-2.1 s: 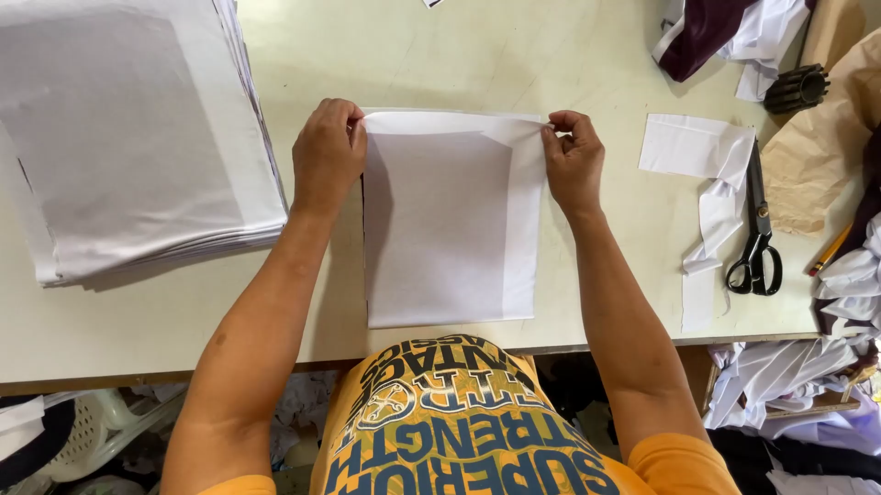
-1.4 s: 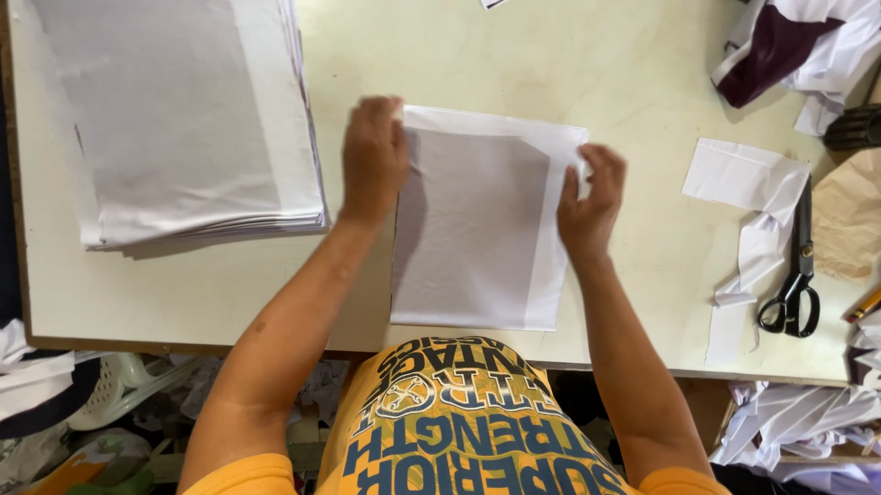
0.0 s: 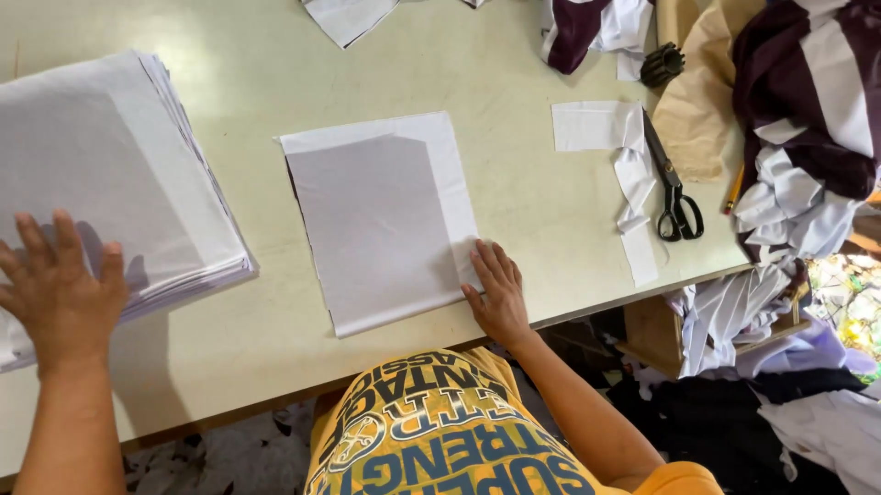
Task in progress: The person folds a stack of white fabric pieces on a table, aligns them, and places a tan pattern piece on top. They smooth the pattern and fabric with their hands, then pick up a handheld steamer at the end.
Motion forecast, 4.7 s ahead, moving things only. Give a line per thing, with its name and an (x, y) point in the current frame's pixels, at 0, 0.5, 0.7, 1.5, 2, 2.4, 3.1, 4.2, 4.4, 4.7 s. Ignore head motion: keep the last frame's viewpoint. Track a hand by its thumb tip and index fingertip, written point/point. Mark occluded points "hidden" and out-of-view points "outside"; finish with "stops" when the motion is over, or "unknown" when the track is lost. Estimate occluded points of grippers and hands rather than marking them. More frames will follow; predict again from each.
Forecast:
folded white fabric piece: (383, 223) (416, 228) (459, 227) (502, 226) (500, 226) (507, 227) (538, 209) (272, 257) (271, 250) (244, 250)
stack of white fabric pieces: (94, 206) (121, 247) (173, 272) (207, 275) (270, 260) (261, 264) stops
left hand: (113, 245)/(55, 208) (187, 291)/(124, 256) (234, 317)/(189, 288) (221, 325)/(151, 314) (272, 312)/(208, 296) (431, 190)/(434, 180) (446, 185)/(439, 178) (311, 198)/(295, 165) (364, 297)/(351, 263) (287, 331)/(283, 308)
right hand: (464, 286)/(472, 252) (494, 286)/(496, 249) (529, 281)/(535, 245) (579, 275)/(596, 252) (583, 271)/(598, 252) (588, 271)/(599, 255) (645, 258)/(659, 246) (398, 288)/(406, 272) (398, 285)/(405, 266) (370, 251)/(373, 227)

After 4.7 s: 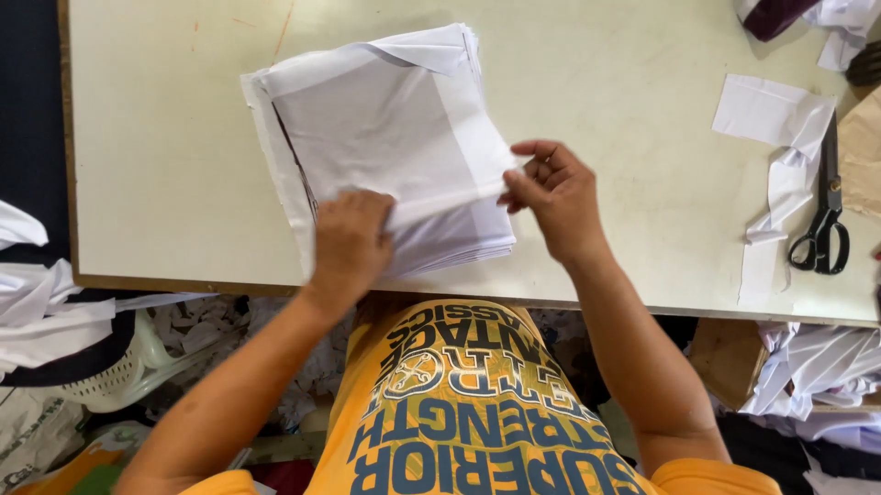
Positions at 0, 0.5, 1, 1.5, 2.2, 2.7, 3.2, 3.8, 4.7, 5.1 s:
folded white fabric piece: (380, 138) (418, 12) (383, 133) (385, 150) (383, 149) (375, 148) (378, 147) (386, 153) (385, 154) (383, 160)
left hand: (387, 233)/(392, 209) (223, 94)/(258, 54) (339, 247)/(353, 235) (356, 267)/(366, 257) (355, 274)/(358, 270) (353, 275)/(357, 270) (353, 277)/(358, 273) (369, 283)/(365, 271) (444, 158)/(444, 123) (452, 119)/(443, 68)
right hand: (508, 173)/(517, 149) outside (496, 217)/(502, 200) (505, 238)/(512, 222) (508, 251)/(506, 228) (500, 248)/(496, 244) (500, 253)/(497, 251) (498, 254)/(498, 249) (484, 271)/(479, 254) (485, 263)/(481, 249)

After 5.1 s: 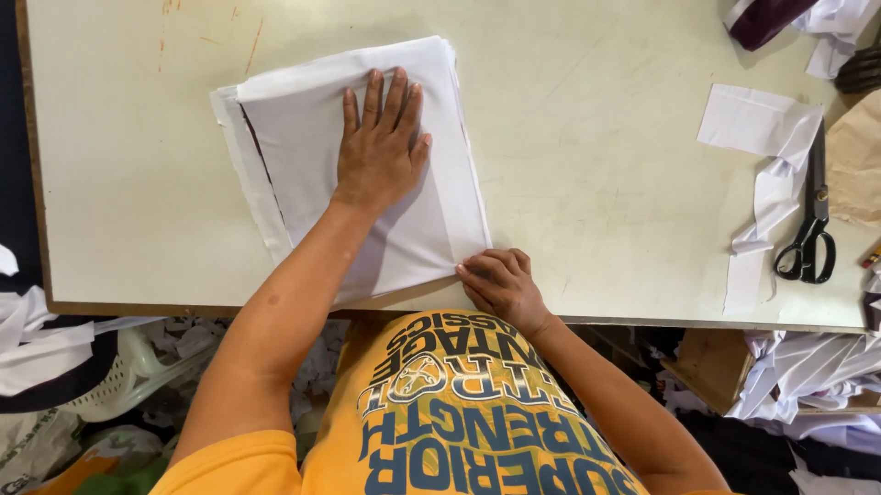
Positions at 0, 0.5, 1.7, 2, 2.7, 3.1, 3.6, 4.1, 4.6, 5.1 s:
folded white fabric piece: (363, 170) (349, 146) (344, 150) (344, 150) (356, 153) (375, 150) (392, 160) (400, 165) stops
stack of white fabric pieces: (355, 176) (355, 176) (355, 176) (355, 176) (361, 165) (380, 163) (393, 173) stops
tan paper pattern piece: hidden hidden outside outside (749, 32) (639, 55) (648, 59) stops
left hand: (427, 136)/(416, 84) (405, 203)/(406, 160) (428, 387)/(426, 382) (427, 402)/(425, 396) (308, 246)/(250, 240) (373, 266)/(327, 261) (442, 269)/(427, 242) (470, 254)/(466, 237) (506, 197)/(503, 192) (503, 219)/(508, 209)
right hand: (464, 281)/(458, 268) (443, 277)/(444, 251) outside outside/(879, 7) outside (622, 131)/(641, 89) (534, 199)/(518, 194) (548, 181)/(539, 161) (544, 184)/(540, 161) (528, 184)/(523, 181)

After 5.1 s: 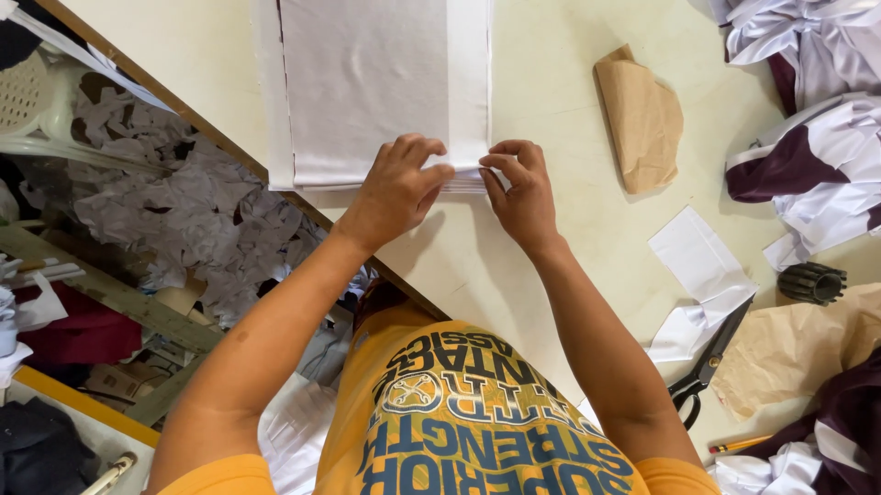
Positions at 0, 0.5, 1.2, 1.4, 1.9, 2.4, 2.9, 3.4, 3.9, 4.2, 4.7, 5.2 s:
tan paper pattern piece: (639, 121) (639, 121) (639, 121) (639, 121) (639, 121) (639, 121) (639, 121) (620, 144) (528, 270) (513, 273) (491, 276) (554, 251)
left hand: (441, 181)/(451, 174) (422, 178)/(425, 173) (420, 185)/(427, 171) (415, 188)/(423, 172) (368, 203)/(377, 185) (303, 162)/(277, 135) (264, 181)/(247, 158) (327, 234)/(332, 220) (446, 279)/(449, 271) (448, 287)/(456, 284) (419, 258)/(453, 252) (429, 203)/(434, 192)
right hand: (484, 170)/(481, 163) (487, 173)/(483, 168) (493, 176)/(486, 161) (484, 182)/(475, 170) (482, 187)/(473, 182) (483, 188)/(474, 180) (627, 132)/(634, 117) (639, 171)/(648, 177) (499, 326)/(503, 310) (510, 324)/(509, 321) (543, 271)/(541, 267) (597, 222)/(602, 208)

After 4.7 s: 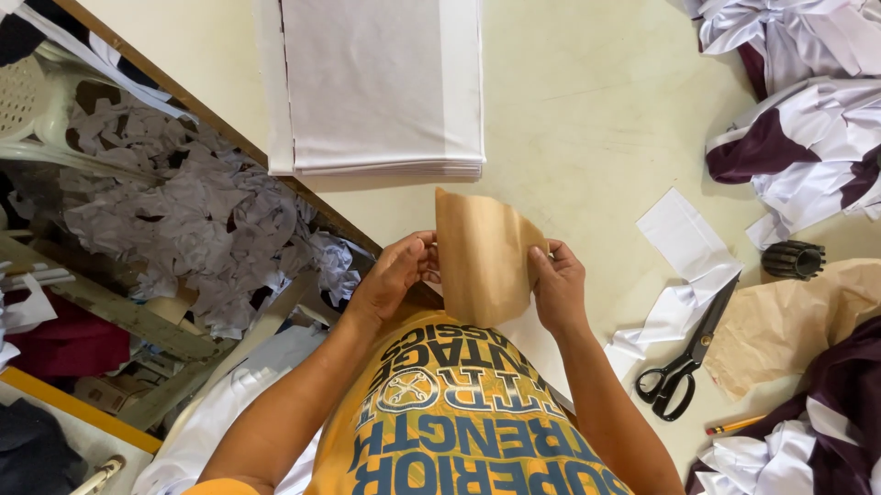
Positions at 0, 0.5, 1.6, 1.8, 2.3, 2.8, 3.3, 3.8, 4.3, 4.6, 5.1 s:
tan paper pattern piece: (486, 257) (547, 233) (583, 227) stops
left hand: (415, 237)/(449, 234) (425, 184)/(429, 173) (411, 164)/(413, 161) (407, 164)/(409, 162) (401, 169)/(408, 157) (373, 172)/(372, 162) (329, 161)/(330, 162) (354, 181)/(356, 163) (383, 162)/(389, 145) (412, 112)/(411, 70) (415, 123)/(414, 76)
right hand: (536, 253)/(534, 249) (586, 202)/(590, 189) (479, 164)/(477, 159) (480, 164)/(476, 159) (482, 166)/(478, 159) (475, 164)/(471, 158) (476, 164)/(472, 160) (471, 170)/(470, 156) (447, 161)/(447, 143) (415, 107)/(420, 68) (413, 119)/(427, 75)

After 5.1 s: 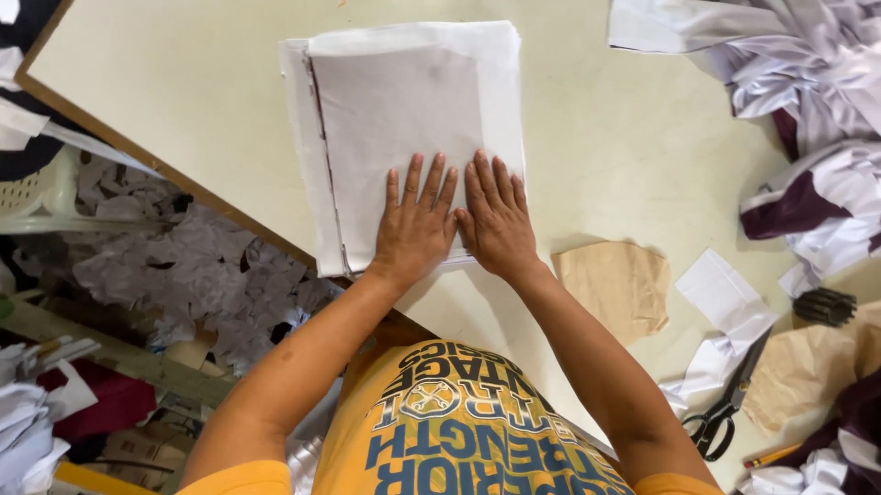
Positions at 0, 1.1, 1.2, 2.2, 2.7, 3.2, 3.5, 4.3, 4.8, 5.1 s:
tan paper pattern piece: (614, 289) (580, 313) (569, 314) (491, 266) (447, 190) (455, 191) stops
left hand: (460, 217)/(456, 172) (526, 339)/(519, 299) (523, 333)/(523, 301) (452, 298)/(450, 300) (426, 246)/(431, 254) (443, 249)/(450, 257) (439, 257)/(449, 264) (455, 233)/(448, 193) stops
right hand: (457, 212)/(468, 168) (623, 311)/(631, 301) (613, 312)/(621, 300) (552, 223)/(556, 214) (541, 198)/(543, 182) (516, 228)/(531, 206) (515, 231)/(530, 210) (527, 227)/(533, 211) (473, 199)/(477, 160) (463, 207)/(475, 152)

